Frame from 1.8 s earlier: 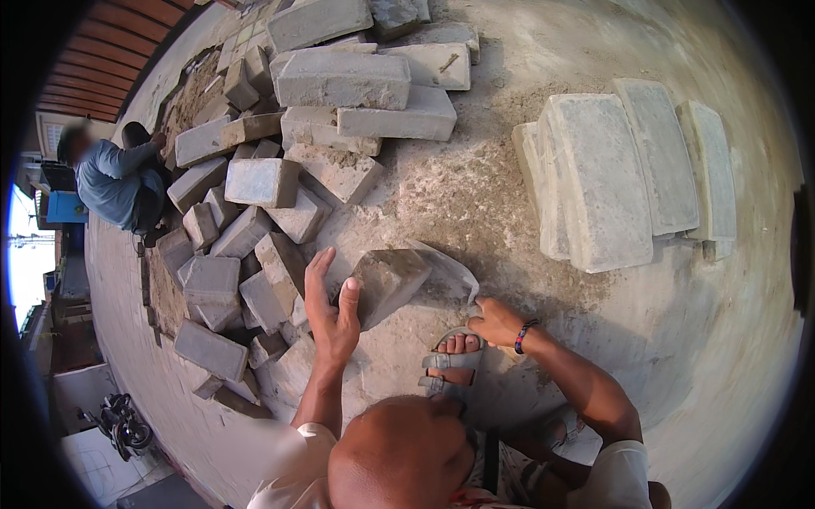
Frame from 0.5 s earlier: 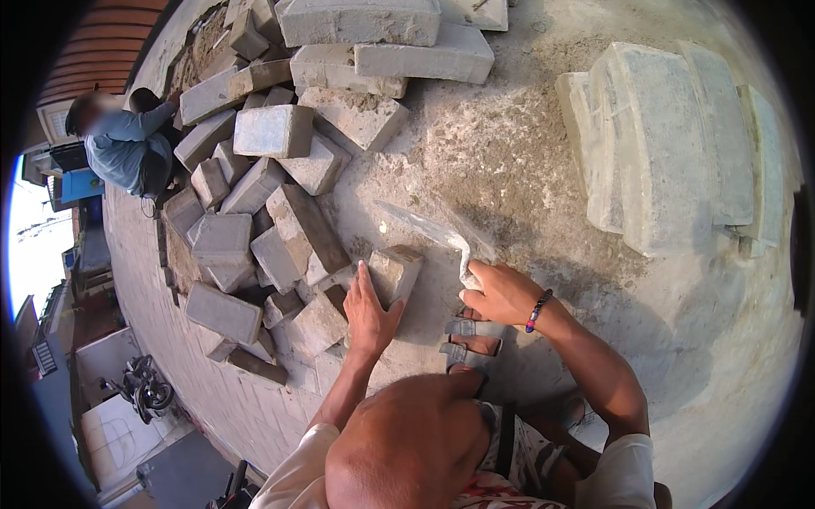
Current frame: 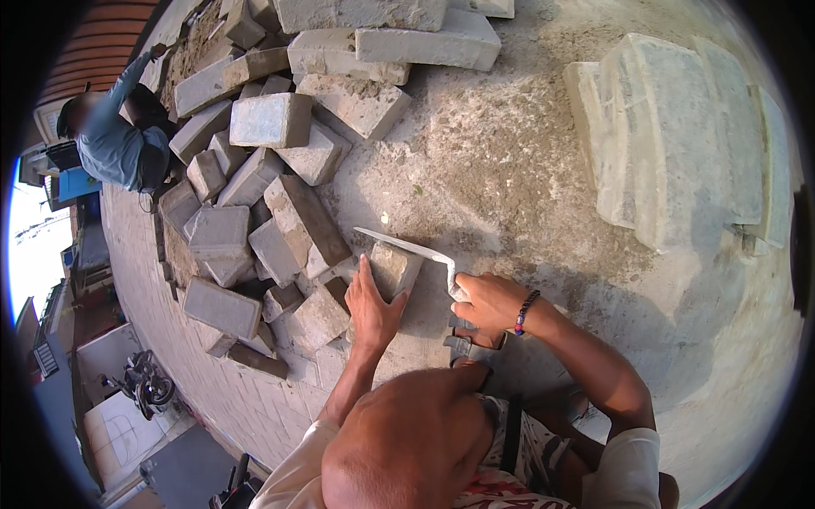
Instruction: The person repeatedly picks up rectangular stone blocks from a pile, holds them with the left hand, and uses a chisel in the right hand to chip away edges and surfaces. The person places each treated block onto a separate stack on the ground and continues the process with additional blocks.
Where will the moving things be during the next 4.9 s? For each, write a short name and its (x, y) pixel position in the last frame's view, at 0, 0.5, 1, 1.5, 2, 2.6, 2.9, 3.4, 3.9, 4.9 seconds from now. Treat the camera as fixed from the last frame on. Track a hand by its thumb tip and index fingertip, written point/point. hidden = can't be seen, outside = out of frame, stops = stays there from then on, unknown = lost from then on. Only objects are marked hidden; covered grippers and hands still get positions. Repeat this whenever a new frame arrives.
metal masonry trowel: (427, 253) (425, 240) (434, 246) (455, 246) (478, 224) (434, 280) (434, 241) (444, 236) (471, 202) (426, 228)
gray paving block with whitish face: (392, 270) (393, 270) (394, 268) (385, 286) (419, 247) (408, 230) (401, 236) (389, 261) (392, 250) (390, 254)
right hand: (466, 303)/(470, 289) (467, 294)/(470, 282) (463, 296)/(471, 288) (481, 291)/(487, 286) (492, 287)/(506, 275) (489, 295)/(493, 280) (491, 278)/(493, 259) (484, 286)/(491, 271) (488, 259)/(500, 243) (456, 278)/(468, 263)

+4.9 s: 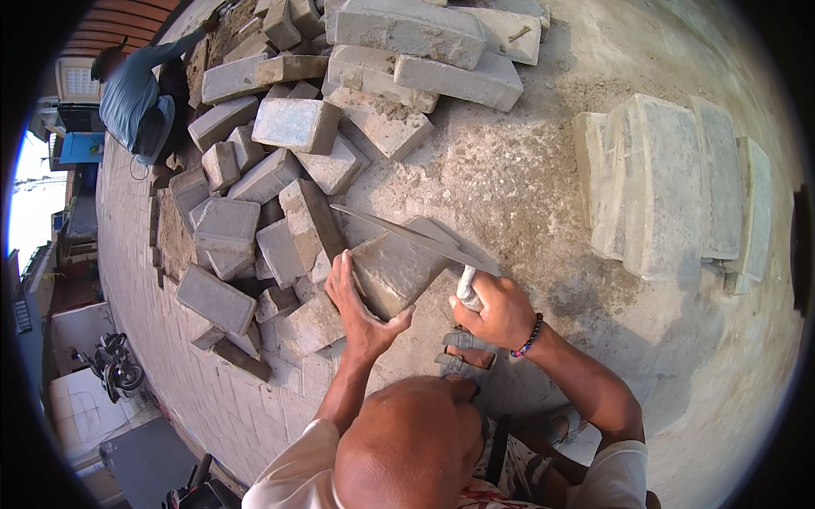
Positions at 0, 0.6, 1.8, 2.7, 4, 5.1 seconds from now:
metal masonry trowel: (436, 247) (451, 209) (474, 248) (476, 243) (419, 244) (404, 248)
left hand: (405, 309)/(345, 257) (403, 315)/(340, 264) (411, 306)/(340, 260) (418, 303)/(337, 262) (415, 309)/(332, 269) (417, 306)/(332, 269)
right hand: (458, 295)/(470, 283) (465, 280)/(474, 261) (489, 305)/(496, 284) (494, 307)/(506, 289) (460, 315)/(471, 291) (442, 319)/(457, 294)

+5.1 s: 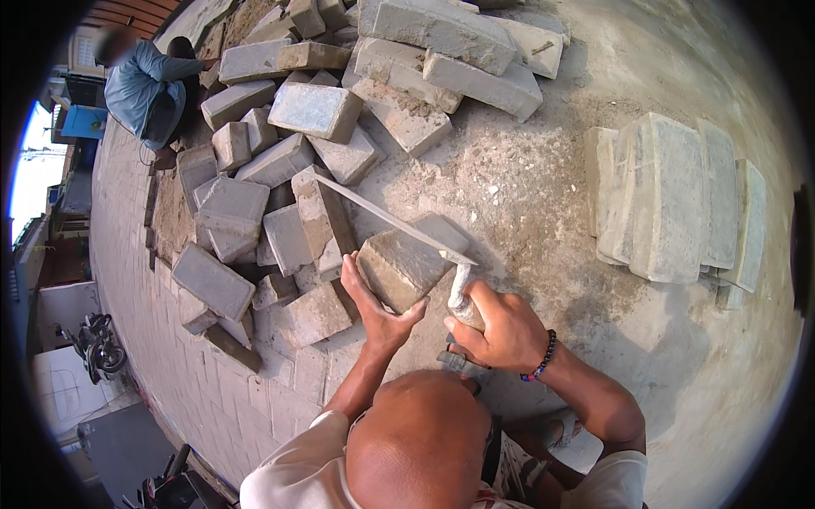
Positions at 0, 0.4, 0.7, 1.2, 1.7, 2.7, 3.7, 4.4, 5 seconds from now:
metal masonry trowel: (423, 239) (429, 248) (417, 247) (474, 233) (479, 238) (466, 251) (435, 287) (464, 243) (441, 259)
left hand: (426, 301)/(343, 257) (432, 301)/(347, 256) (430, 301)/(345, 257) (427, 303)/(345, 259) (425, 301)/(343, 258) (430, 302)/(344, 259) (430, 294)/(345, 249) (425, 305)/(338, 263) (417, 318)/(341, 279)
right hand: (457, 312)/(471, 289) (471, 306)/(486, 290) (461, 321)/(476, 303) (485, 296)/(499, 281) (485, 329)/(503, 312) (483, 329)/(500, 311) (483, 341)/(499, 322) (481, 304)/(497, 290) (477, 308)/(490, 296)

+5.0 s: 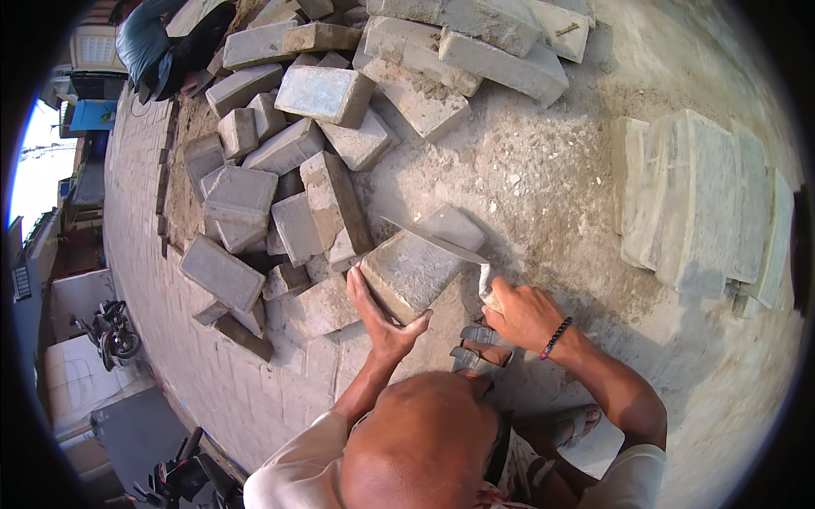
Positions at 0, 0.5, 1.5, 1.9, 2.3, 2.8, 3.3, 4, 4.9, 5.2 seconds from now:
metal masonry trowel: (458, 252) (499, 243) (469, 224) (507, 246) (448, 282) (447, 279) (443, 287) (506, 224) (489, 238) (480, 239)
gray paving block with whitish face: (419, 263) (420, 266) (423, 277) (424, 270) (442, 259) (437, 262) (440, 255) (431, 213) (444, 210) (441, 208)
left hand: (431, 312)/(352, 272) (416, 326)/(349, 281) (421, 332)/(389, 282) (403, 306)/(402, 275) (389, 286)/(401, 271) (413, 326)/(391, 283) (431, 325)/(386, 271) (392, 198)/(379, 173) (403, 199)/(394, 168) (404, 200)/(397, 168)
right hand: (494, 305)/(508, 293) (513, 303)/(527, 291) (501, 297)/(510, 286) (521, 311)/(534, 295) (504, 331)/(517, 321) (497, 349)/(511, 326) (503, 334)/(519, 316) (495, 328)/(506, 295) (471, 297)/(487, 281) (466, 300)/(485, 281)

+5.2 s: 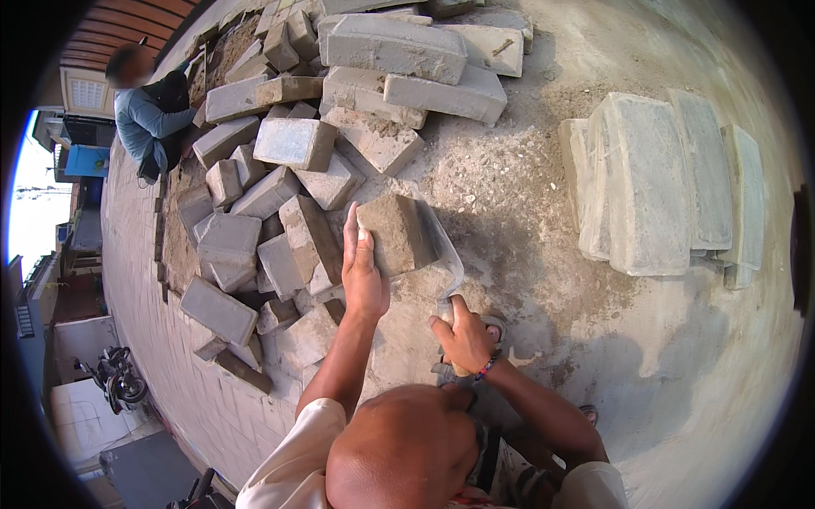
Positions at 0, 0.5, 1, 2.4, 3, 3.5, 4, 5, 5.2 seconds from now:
metal masonry trowel: (446, 261) (494, 229) (510, 163) (461, 252) (482, 288) (460, 269) (470, 252) (432, 302) (367, 212)
gray paving block with whitish face: (396, 235) (389, 240) (414, 234) (413, 256) stops
left hand: (362, 231)/(356, 205) (419, 284)/(361, 223) (434, 277)/(401, 194) (443, 305)/(411, 278) (407, 287)/(393, 274) (404, 287)/(391, 274) (400, 289)/(387, 275) (388, 322)/(377, 309) (392, 317)/(382, 304)
right hand: (438, 319)/(456, 300) (498, 319)/(507, 287) (530, 250)/(540, 222) (501, 290)/(504, 271) (520, 324)/(521, 300) (503, 305)/(508, 288) (515, 284)/(520, 269) (489, 278)/(487, 272) (435, 219)/(432, 214)

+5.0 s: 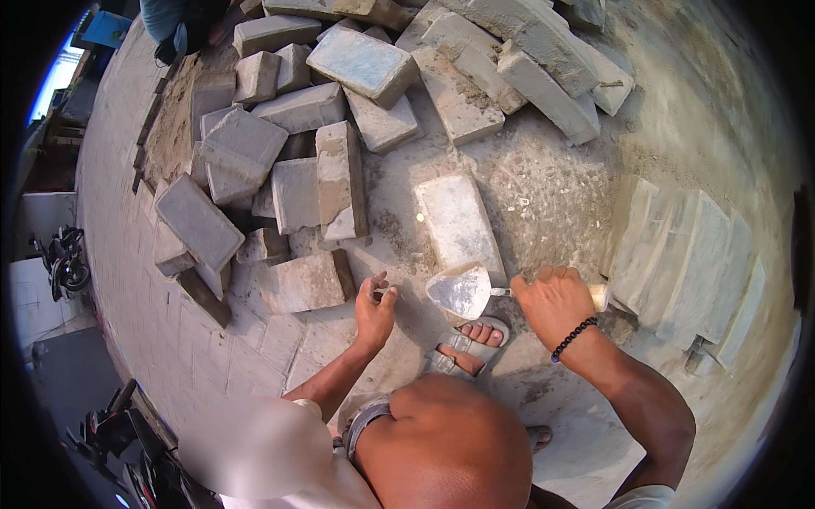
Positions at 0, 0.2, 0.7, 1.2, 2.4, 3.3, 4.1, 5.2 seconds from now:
metal masonry trowel: (466, 291) (441, 174) (554, 180) (565, 280) (615, 448) (612, 399) (580, 345) (488, 257)
gray paving block with whitish face: (458, 230) (458, 230) (461, 232) (465, 227) (654, 378) (659, 362) stops
gray paving block: (528, 39) (528, 39) (528, 39) (528, 39) (528, 39) (521, 28) (521, 212) (445, 249)
left hand: (393, 289)/(384, 271) (400, 285)/(391, 268) (469, 259)/(417, 220) (495, 237)/(453, 186) (606, 396)/(641, 396) outside (493, 237)/(487, 153) (416, 290)/(385, 241)
right hand: (533, 289)/(531, 283) (513, 214)/(511, 208) (567, 253)/(575, 231) (572, 343)/(580, 321) (584, 481)/(596, 475) (589, 446)/(602, 437) (567, 412)/(578, 388) (496, 324)/(509, 315)

